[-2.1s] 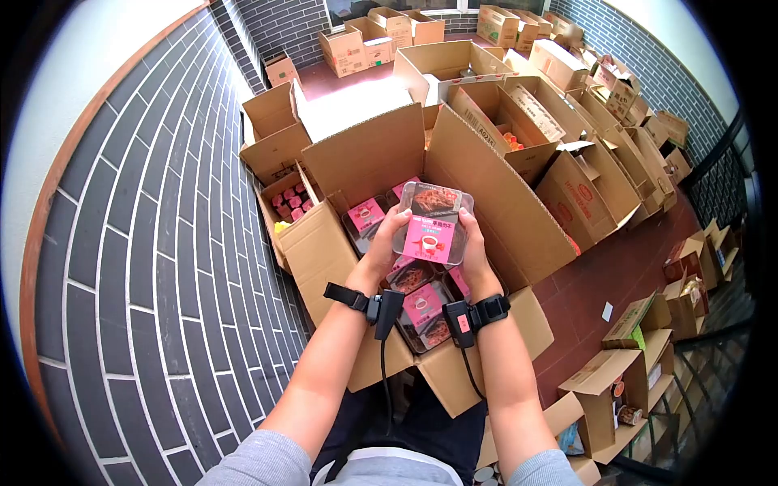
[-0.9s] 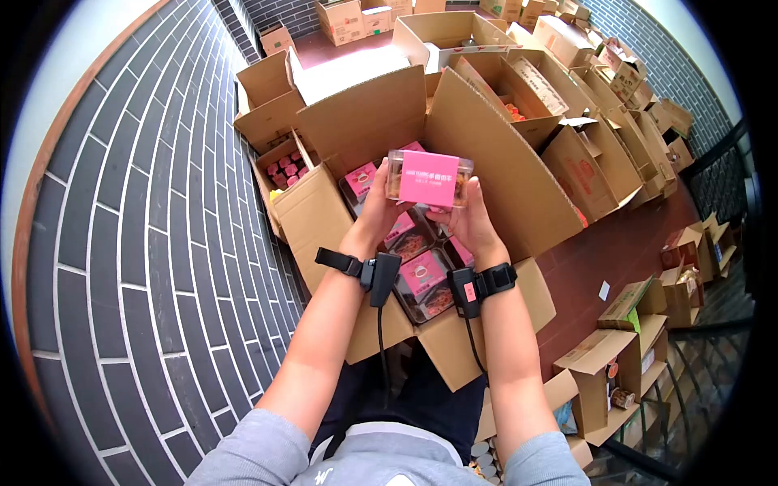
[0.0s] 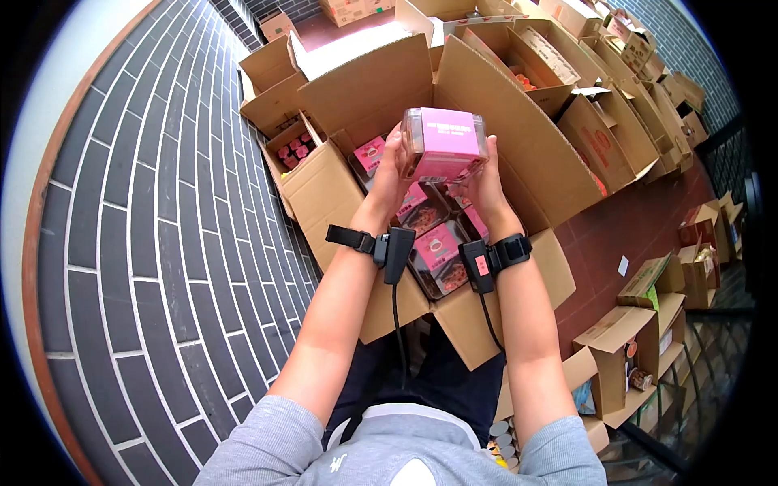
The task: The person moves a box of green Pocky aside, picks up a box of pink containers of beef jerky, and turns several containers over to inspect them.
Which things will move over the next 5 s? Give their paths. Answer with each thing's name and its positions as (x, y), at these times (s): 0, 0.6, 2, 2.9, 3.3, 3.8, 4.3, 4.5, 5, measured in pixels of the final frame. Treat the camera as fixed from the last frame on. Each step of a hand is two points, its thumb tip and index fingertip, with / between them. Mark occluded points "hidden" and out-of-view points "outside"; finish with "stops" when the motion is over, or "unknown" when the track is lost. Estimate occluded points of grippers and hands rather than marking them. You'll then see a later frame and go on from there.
right hand: (494, 132)/(449, 138) (482, 133)/(443, 141) (471, 147)/(460, 134) stops

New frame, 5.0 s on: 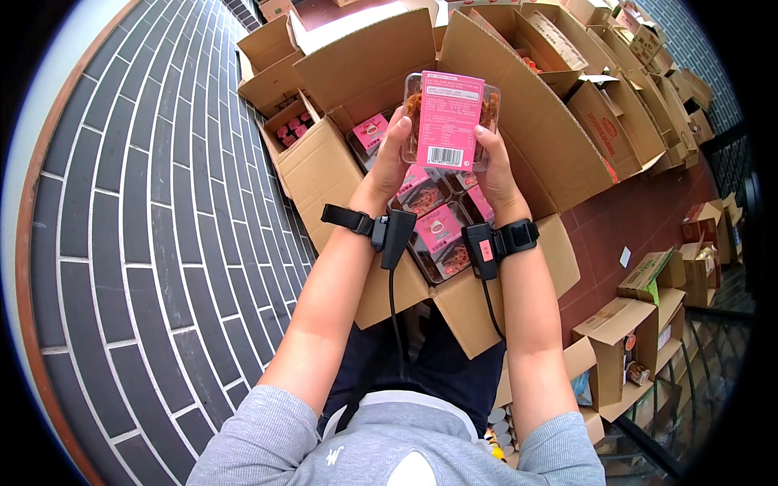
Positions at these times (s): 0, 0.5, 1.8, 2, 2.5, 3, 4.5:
clear beef jerky container with pink sleeve: (451, 120) (451, 120) (446, 120) (440, 125) (441, 127) (433, 131) (433, 133)
left hand: (407, 113)/(430, 100) (405, 114)/(426, 102) (398, 117)/(419, 107) (396, 122)/(417, 115) (397, 128)/(410, 120) (407, 133)/(399, 108) (406, 136)/(399, 110)
right hand: (480, 124)/(464, 106) (477, 125)/(464, 108) (477, 118)/(454, 111) (471, 123)/(453, 113) (463, 133)/(461, 108) (459, 133)/(453, 113) (448, 141)/(457, 111)

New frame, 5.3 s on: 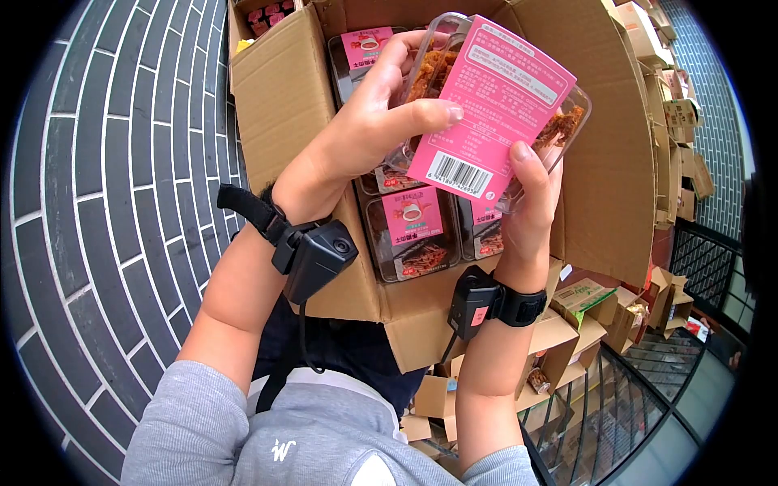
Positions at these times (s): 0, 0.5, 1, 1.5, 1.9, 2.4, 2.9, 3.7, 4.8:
clear beef jerky container with pink sleeve: (492, 112) (485, 115) (466, 103) (453, 107) (457, 109) (461, 113) (462, 113) (462, 112) (494, 109)
left hand: (464, 105)/(450, 37) (457, 107)/(445, 39) (425, 85)/(434, 46) (428, 70)/(442, 82) (429, 76)/(442, 82) (451, 75)/(446, 76) (444, 76)/(432, 77) (445, 74)/(437, 78) (474, 83)/(461, 35)
right hand: (520, 141)/(528, 91) (518, 143)/(539, 86) (511, 134)/(538, 92) (491, 111)/(484, 99) (492, 112)/(470, 97) (497, 118)/(469, 110) (499, 115)/(467, 109) (498, 116)/(466, 110) (556, 115)/(508, 86)

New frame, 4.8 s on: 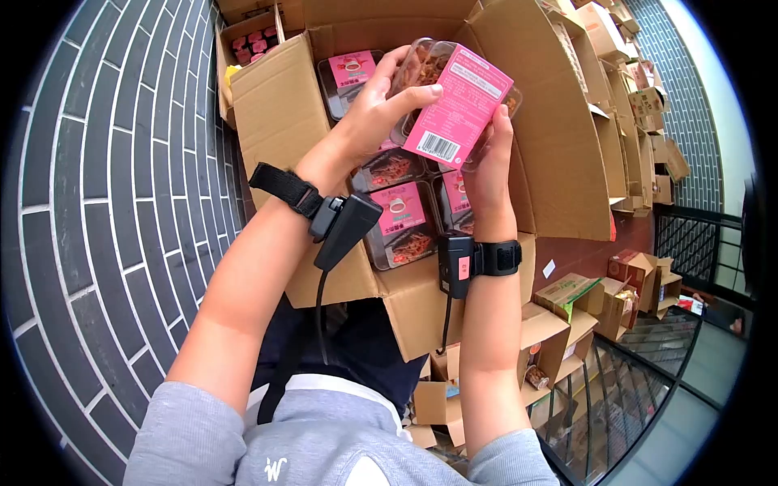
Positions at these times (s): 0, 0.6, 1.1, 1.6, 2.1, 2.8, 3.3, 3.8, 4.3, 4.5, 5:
clear beef jerky container with pink sleeve: (456, 106) (460, 107) (462, 103) (466, 131) (439, 114) (631, 239) (574, 320) (487, 315) (492, 290) (501, 272) (515, 192)
left hand: (437, 85)/(427, 52) (424, 83)/(425, 49) (418, 72)/(435, 49) (452, 114)/(436, 69) (430, 85)/(418, 47) (415, 94)/(412, 91) (527, 235)/(516, 212) (533, 225)/(515, 176) (513, 229)/(511, 186) (520, 244)/(513, 195) (524, 240)/(524, 185)
right hand: (505, 104)/(467, 89) (494, 113)/(475, 93) (536, 120)/(497, 85) (539, 120)/(498, 102) (488, 112)/(454, 103) (667, 266)/(652, 229) (592, 345)/(589, 322) (505, 326)/(502, 315) (508, 297)/(509, 289) (519, 280)/(519, 271) (537, 193)/(532, 183)

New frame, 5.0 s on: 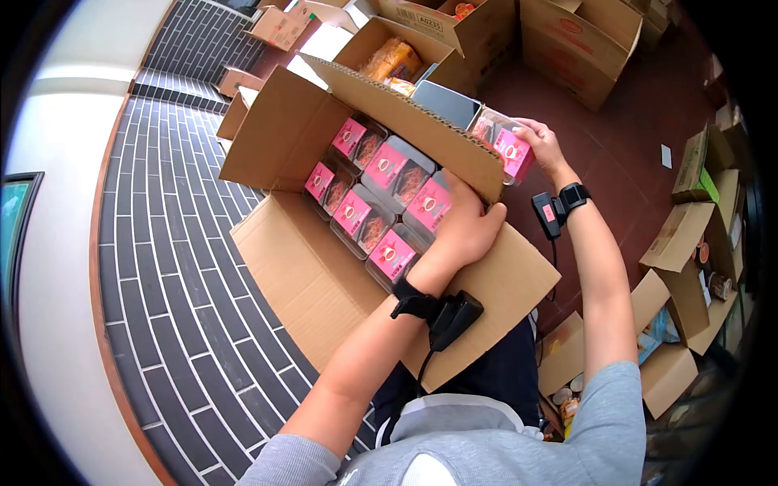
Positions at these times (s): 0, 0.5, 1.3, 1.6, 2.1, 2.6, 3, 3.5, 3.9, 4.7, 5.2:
clear beef jerky container with pink sleeve: (503, 145) (522, 124) hidden hidden hidden hidden hidden hidden hidden hidden hidden
clear beef jerky container with pink sleeve: (359, 142) (359, 142) (359, 142) (359, 142) (359, 142) (359, 142) (359, 142) (354, 137) (355, 136) (341, 145) (336, 143)
left hand: (496, 200)/(455, 154) (497, 203)/(439, 164) (501, 203)/(433, 173) (382, 155)/(395, 154) (322, 172)/(338, 162) (323, 174)/(336, 172) (327, 173)/(339, 172) (325, 172)/(341, 173) (329, 169)/(343, 168) (310, 182)/(325, 176) (307, 180)/(325, 176)
right hand: (518, 127)/(514, 120) (514, 118)/(520, 119) (600, 197)/(594, 189) (529, 141)/(516, 132) (312, 146)/(332, 138) (332, 150)/(348, 152) (338, 151)/(360, 156) (363, 133)/(384, 114) (359, 133)/(378, 118) (347, 144)/(357, 130) (335, 136)/(344, 122)

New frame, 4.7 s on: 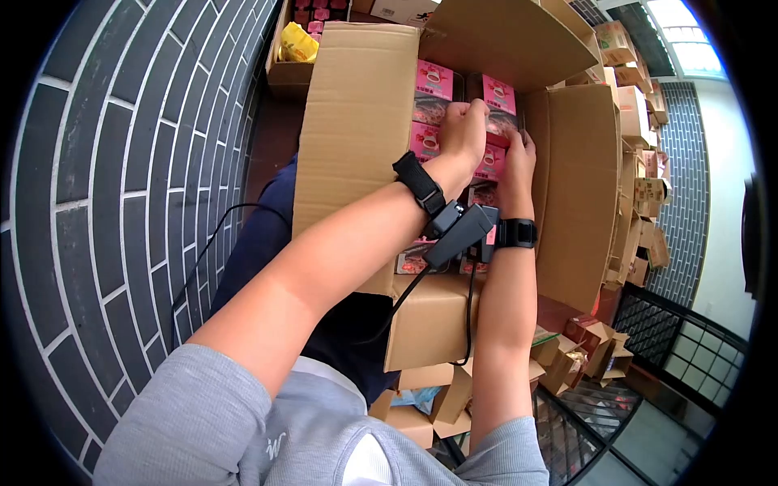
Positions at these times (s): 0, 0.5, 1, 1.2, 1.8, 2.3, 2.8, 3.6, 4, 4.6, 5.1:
clear beef jerky container with pink sleeve: (500, 108) (509, 110) (531, 123) (545, 127) (545, 105) (540, 147) (541, 135) (533, 135) (540, 134) (563, 134) (554, 132)
left hand: (483, 103)/(481, 111) (488, 101)/(486, 114) (510, 105)/(506, 110) (537, 121)/(540, 126) (519, 97)/(519, 107) (525, 90)/(544, 107) (530, 102)/(536, 110) (538, 93)/(545, 103) (555, 84)/(554, 95) (570, 101)/(565, 97) (551, 79)/(550, 92)
right hand: (512, 123)/(515, 121) (533, 123)/(536, 119) (593, 142)/(576, 121) (607, 156)/(592, 128) (580, 143)/(569, 114) (591, 144)/(564, 124) (600, 151)/(580, 115) (600, 167)/(589, 125) (598, 154)/(581, 117) (613, 171)/(587, 123) (612, 167)/(586, 117)

